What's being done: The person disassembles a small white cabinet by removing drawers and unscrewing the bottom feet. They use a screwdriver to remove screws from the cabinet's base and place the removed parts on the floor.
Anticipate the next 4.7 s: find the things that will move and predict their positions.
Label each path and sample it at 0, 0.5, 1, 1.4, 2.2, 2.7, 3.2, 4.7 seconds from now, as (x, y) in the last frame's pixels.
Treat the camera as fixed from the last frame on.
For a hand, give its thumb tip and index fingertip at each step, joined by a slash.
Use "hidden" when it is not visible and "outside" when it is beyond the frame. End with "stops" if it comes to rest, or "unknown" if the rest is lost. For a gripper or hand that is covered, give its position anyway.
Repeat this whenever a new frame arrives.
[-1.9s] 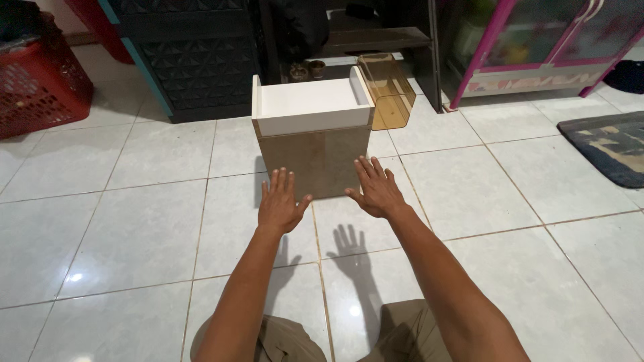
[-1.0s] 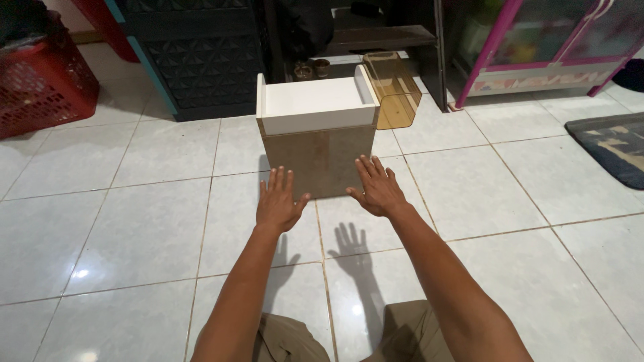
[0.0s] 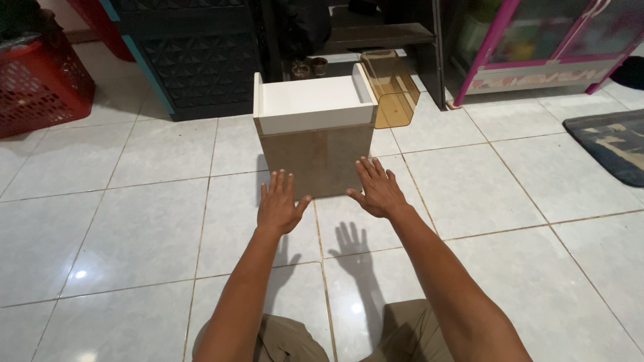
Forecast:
purple and red screwdriver: hidden hidden hidden hidden hidden (500, 324) (500, 324) (484, 247)
left hand: (310, 197)/(289, 174) (311, 197)/(289, 175) (311, 198)/(290, 176) (310, 198)/(290, 176) (309, 199)/(289, 177) (308, 235)/(293, 223) (286, 138)/(267, 102) (300, 294)/(292, 281)
right hand: (348, 192)/(360, 162) (348, 192)/(361, 163) (347, 192)/(360, 163) (348, 193)/(360, 164) (348, 194)/(359, 165) (352, 237)/(353, 212) (369, 279)/(369, 256) (467, 253)/(479, 242)

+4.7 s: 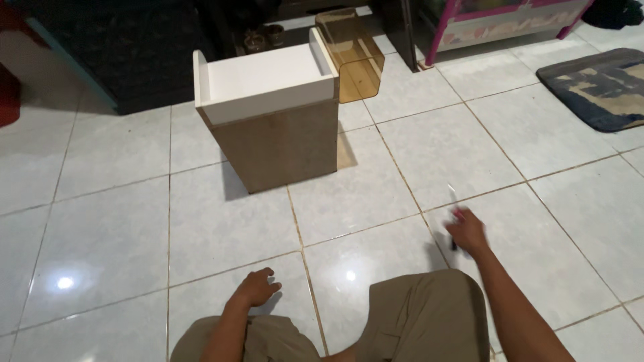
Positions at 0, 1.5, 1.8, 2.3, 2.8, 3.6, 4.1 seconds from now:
small black screwdriver: (454, 239) (258, 223) (271, 221) (324, 226) (363, 225) (368, 217) (358, 216)
purple and red screwdriver: (459, 215) (330, 222) (326, 222) (331, 227) (365, 216) (369, 212) (346, 215)
left hand: (280, 285)/(272, 273) (271, 223)/(269, 212) (280, 223)/(280, 212) (327, 224)/(328, 223) (284, 262)/(274, 248) (269, 269)/(260, 254) (269, 267)/(260, 253)
right hand: (443, 221)/(454, 209) (334, 209)/(330, 194) (332, 211)/(328, 197) (329, 218)/(327, 214) (360, 218)/(366, 217) (367, 222)/(375, 212) (311, 161)/(321, 129)

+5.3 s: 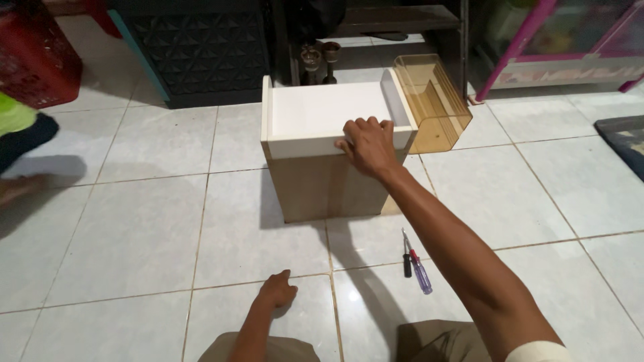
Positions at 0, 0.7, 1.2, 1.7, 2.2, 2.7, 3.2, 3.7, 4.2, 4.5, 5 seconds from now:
small white cabinet with amber side holder: (335, 147) (340, 187) (340, 188) (340, 189) (340, 187) (339, 188) (344, 179) (353, 174) (353, 173) (345, 164) (349, 162)
left hand: (294, 288)/(286, 271) (294, 284)/(286, 268) (295, 283)/(286, 268) (300, 274)/(286, 265) (248, 201)/(257, 192) (277, 147)/(266, 116) (289, 161)/(280, 147) (339, 204)/(299, 169) (363, 199)/(348, 191) (390, 202)/(389, 182) (319, 194)/(302, 184)
right hand: (337, 142)/(348, 138) (351, 186)/(360, 177) (351, 187)/(361, 176) (352, 187)/(358, 170) (353, 189)/(359, 173) (352, 188)/(360, 174) (369, 172)/(380, 167) (376, 176)/(397, 154) (423, 164)/(425, 142) (435, 129)/(454, 119) (398, 187)/(406, 168)

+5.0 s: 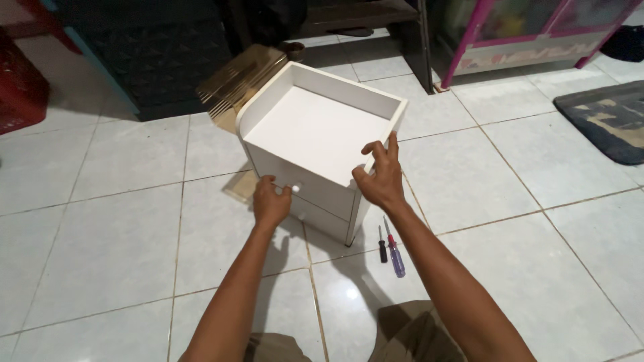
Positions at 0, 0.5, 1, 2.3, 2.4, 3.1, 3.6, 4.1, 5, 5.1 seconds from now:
white drawer with knob: (299, 184) (299, 184) (299, 184) (333, 217) (336, 223) (397, 258) (457, 236) (465, 188) (467, 186) (459, 181)
left hand: (289, 186)/(273, 178) (257, 162)/(240, 163) (258, 163)/(250, 178) (283, 219)/(272, 205) (279, 235)/(272, 209) (320, 260)/(312, 227) (313, 182)/(303, 152) (291, 183)/(300, 146) stops
right hand: (360, 172)/(367, 154) (378, 134)/(384, 96) (371, 159)/(383, 155) (340, 240)/(330, 251) (343, 249)/(333, 260) (442, 270)/(443, 262) (501, 273)/(494, 260) (471, 222)/(480, 226) (462, 218)/(461, 222) (467, 225)/(467, 217)

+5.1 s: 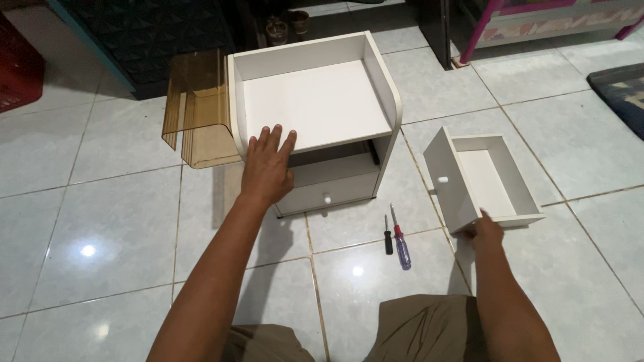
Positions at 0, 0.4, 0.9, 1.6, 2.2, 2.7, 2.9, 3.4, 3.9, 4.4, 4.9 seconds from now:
white drawer with knob: (327, 193) (327, 193) (324, 197) (325, 212) (332, 227) (370, 279) (475, 278) (576, 191) (535, 186) (515, 174) (501, 167)
left hand: (284, 172)/(293, 131) (278, 157)/(295, 119) (277, 154)/(293, 117) (278, 152)/(295, 115) (281, 150)/(296, 112) (286, 150)/(301, 113) (286, 147)/(301, 111) (275, 144)/(296, 111) (282, 149)/(304, 112) (281, 159)/(299, 117) (282, 160)/(298, 119)
right hand: (478, 216)/(480, 206) (358, 206)/(357, 213) (329, 204)/(325, 212) (335, 218)/(338, 225) (346, 245)/(342, 246) (416, 312)/(410, 309) (531, 310)/(523, 308) (639, 181)/outside (579, 165)/(583, 165) (550, 153)/(551, 155) (520, 143)/(540, 122)

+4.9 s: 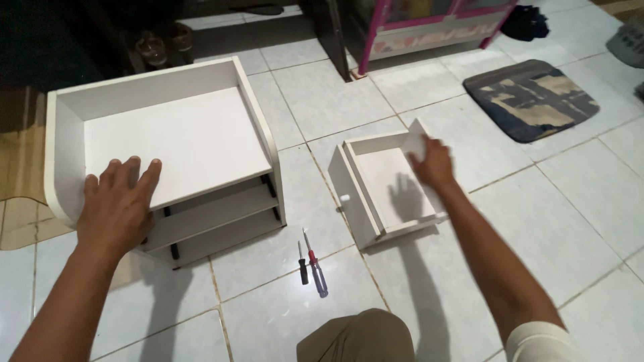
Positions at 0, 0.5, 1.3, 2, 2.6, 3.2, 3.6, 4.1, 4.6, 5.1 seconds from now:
small white cabinet with amber side holder: (181, 166) (181, 166) (177, 171) (179, 200) (171, 216) (173, 205) (174, 205) (176, 209) (166, 215) (158, 225)
left hand: (141, 215)/(156, 163) (127, 201)/(144, 164) (134, 188)/(141, 162) (100, 169)/(109, 165) (96, 162)/(91, 155) (107, 154)/(103, 144) (118, 155)/(111, 147) (124, 160)/(116, 152) (143, 148)/(126, 125) (182, 285)/(172, 280)
right hand: (410, 156)/(424, 135) (258, 205)/(281, 169) (266, 185)/(273, 183) (284, 232)/(287, 225) (272, 232)/(280, 229) (262, 224)/(272, 226) (259, 222)/(271, 226) (256, 220)/(268, 223) (250, 212)/(268, 211) (290, 279)/(301, 256)

